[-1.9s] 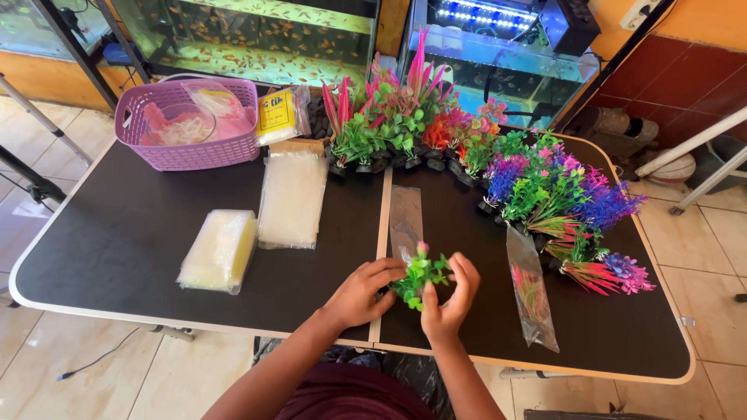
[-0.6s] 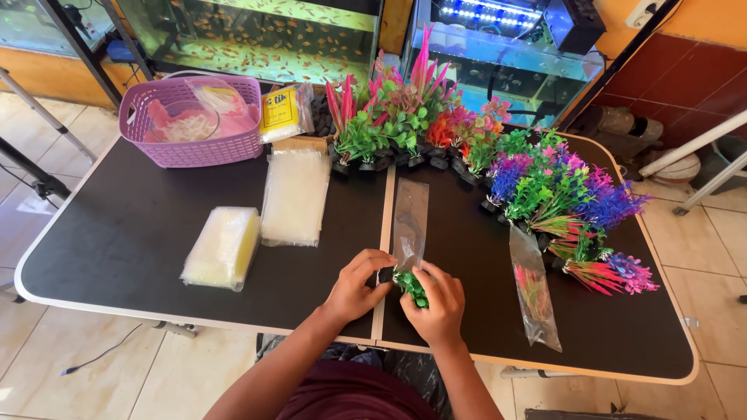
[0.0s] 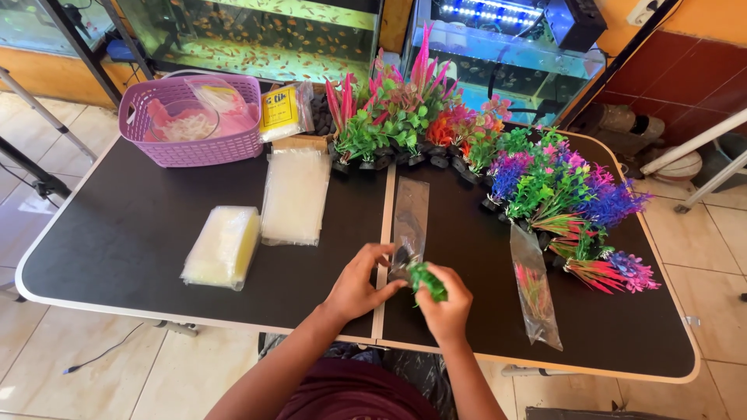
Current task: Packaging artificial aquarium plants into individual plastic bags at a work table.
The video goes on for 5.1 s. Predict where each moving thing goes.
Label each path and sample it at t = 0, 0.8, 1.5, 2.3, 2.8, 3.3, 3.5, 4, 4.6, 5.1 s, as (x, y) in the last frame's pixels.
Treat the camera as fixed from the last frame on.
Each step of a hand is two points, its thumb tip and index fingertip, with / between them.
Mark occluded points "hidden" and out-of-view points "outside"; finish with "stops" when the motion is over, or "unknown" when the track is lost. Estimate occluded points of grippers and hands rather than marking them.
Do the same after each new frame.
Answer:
small green artificial plant with pink bud: (423, 276) (417, 303) (419, 294) (417, 288) (412, 285) (409, 291) (410, 291) (409, 290) (414, 289) (412, 284)
long clear plastic bag: (410, 225) (410, 228) (407, 224) (383, 228) (387, 219) (378, 223) (379, 224) (378, 222) (391, 230) (377, 232)
left hand: (402, 285)/(394, 248) (388, 268)/(389, 267) (391, 272)/(396, 269) (399, 285)/(403, 287) (387, 253)/(373, 238) (391, 256)/(367, 229) (399, 272)/(367, 229) (388, 253)/(360, 234) (405, 276)/(407, 256) (399, 267)/(393, 245)
right hand: (425, 285)/(428, 265) (423, 308)/(416, 294) (427, 303)/(424, 286) (416, 292)/(420, 274) (414, 292)/(416, 278) (411, 292)/(409, 277) (411, 289)/(411, 276) (412, 293)/(411, 277) (414, 295)/(420, 284) (404, 297)/(417, 272)

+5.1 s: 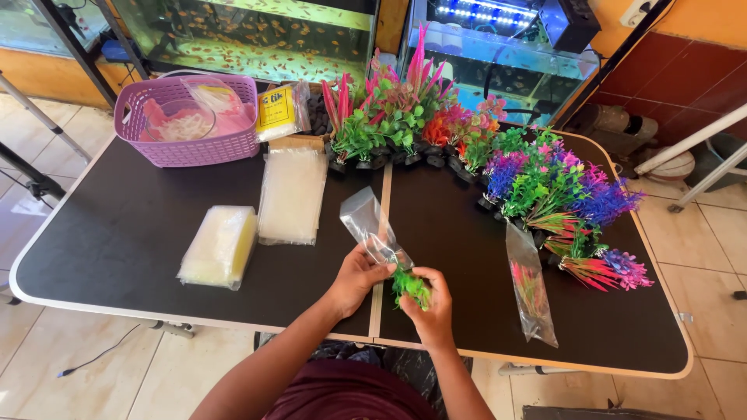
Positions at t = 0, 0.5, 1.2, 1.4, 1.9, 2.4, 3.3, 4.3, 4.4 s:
small green artificial plant with pink bud: (409, 283) (405, 284) (415, 278) (413, 281) (412, 280) (410, 281) (402, 277) (395, 271) (392, 270)
long clear plastic bag: (373, 232) (377, 232) (375, 222) (376, 222) (377, 219) (386, 225) (382, 233) (387, 240) (382, 234)
left hand: (396, 267)/(389, 245) (391, 263)/(387, 236) (395, 269)/(381, 232) (390, 258)/(382, 232) (392, 263)/(381, 233) (399, 276)/(384, 233) (400, 273)/(393, 242) (399, 268)/(397, 249) (393, 260)/(389, 249)

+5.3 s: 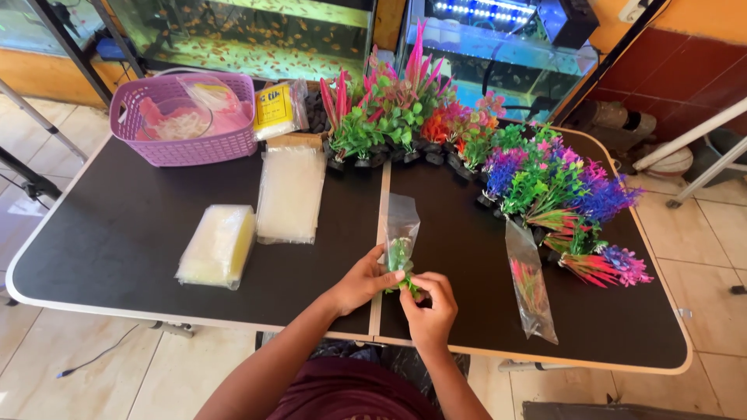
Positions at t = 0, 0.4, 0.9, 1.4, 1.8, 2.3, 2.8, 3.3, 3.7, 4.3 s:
small green artificial plant with pink bud: (400, 264) (393, 267) (397, 264) (390, 261) (394, 261) (391, 262) (392, 264) (392, 260) (386, 249) (401, 257)
long clear plastic bag: (400, 239) (393, 236) (401, 238) (394, 234) (398, 234) (398, 234) (401, 237) (397, 233) (387, 230) (400, 235)
left hand: (403, 274)/(406, 250) (388, 255)/(395, 249) (397, 273)/(399, 247) (388, 258)/(390, 238) (394, 267)/(398, 244) (397, 281)/(394, 240) (395, 282)/(398, 240) (395, 279)/(392, 237) (391, 260)/(380, 229) (394, 263)/(393, 236)
right hand: (407, 284)/(411, 280) (400, 285)/(404, 282) (405, 286)/(406, 280) (394, 285)/(393, 277) (398, 284)/(407, 269) (406, 279)/(404, 272) (401, 284)/(401, 276) (404, 281)/(401, 279) (397, 283)/(393, 282) (400, 281)/(407, 276)

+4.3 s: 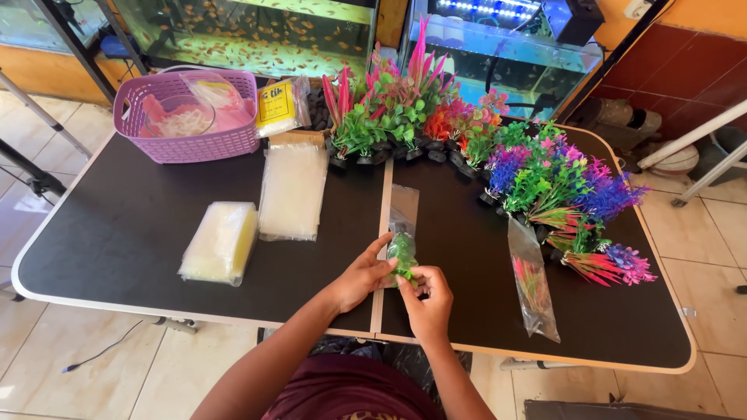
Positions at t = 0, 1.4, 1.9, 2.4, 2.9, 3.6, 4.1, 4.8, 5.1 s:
small green artificial plant with pink bud: (403, 254) (405, 252) (406, 254) (405, 250) (407, 251) (409, 245) (379, 263) (391, 260) (391, 258)
long clear plastic bag: (402, 232) (405, 232) (408, 234) (405, 232) (408, 234) (411, 233) (375, 254) (387, 250) (385, 251)
left hand: (396, 261)/(394, 233) (397, 267)/(395, 237) (397, 267)/(395, 237) (400, 276)/(392, 239) (399, 289)/(398, 238) (401, 270)/(393, 237) (371, 236)/(391, 245) (383, 250)/(398, 243) (385, 250)/(395, 249)
right hand: (401, 278)/(409, 273) (406, 274)/(412, 281) (409, 275)/(417, 277) (411, 276)/(418, 271) (408, 274)/(415, 280) (416, 267)/(421, 273) (391, 290)/(396, 291) (391, 280)/(407, 264) (391, 282)/(410, 265)

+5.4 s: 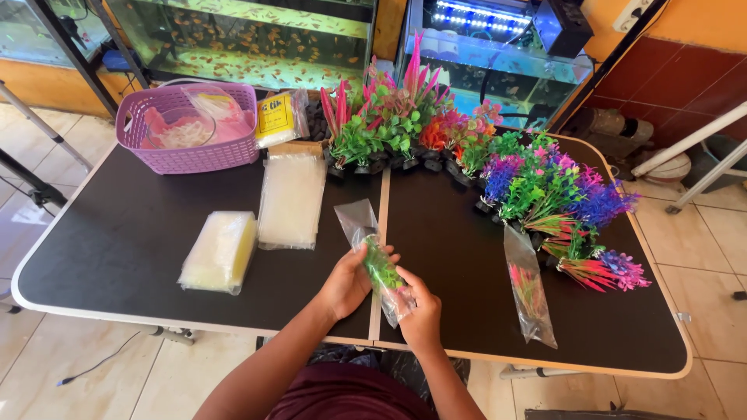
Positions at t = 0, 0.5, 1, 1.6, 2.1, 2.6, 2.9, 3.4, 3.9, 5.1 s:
small green artificial plant with pink bud: (381, 264) (383, 259) (386, 255) (373, 264) (379, 256) (361, 247) (353, 244) (352, 242) (351, 239) (392, 263)
long clear plastic bag: (376, 260) (382, 261) (388, 266) (375, 273) (384, 271) (372, 260) (371, 255) (371, 255) (376, 247) (416, 272)
left hand: (366, 244)/(380, 245) (384, 264)/(391, 254) (391, 276)/(396, 255) (361, 240)/(384, 247) (388, 271)/(393, 244) (344, 232)/(354, 224) (341, 234)/(341, 220) (340, 234)/(342, 220) (343, 234)/(340, 217) (368, 249)/(370, 243)
right hand: (388, 292)/(398, 269) (393, 289)/(401, 278) (391, 288)/(403, 283) (383, 292)/(391, 282) (392, 284)/(404, 297) (412, 283)/(414, 280) (434, 278)/(445, 276) (392, 293)/(390, 287) (438, 276)/(430, 277) (420, 279)/(436, 250)

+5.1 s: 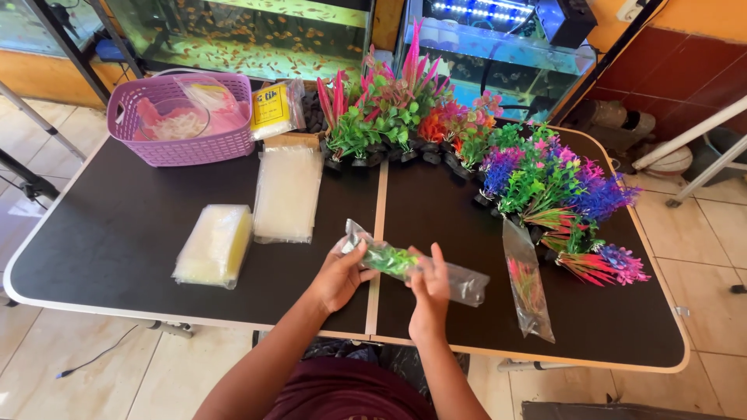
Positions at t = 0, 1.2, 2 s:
long clear plastic bag: (414, 267) (414, 269) (399, 248)
left hand: (366, 244)/(368, 238) (369, 253)/(353, 248) (354, 240)/(341, 241)
right hand: (418, 275)/(434, 245) (428, 283)/(435, 251) (483, 281)/(453, 258)

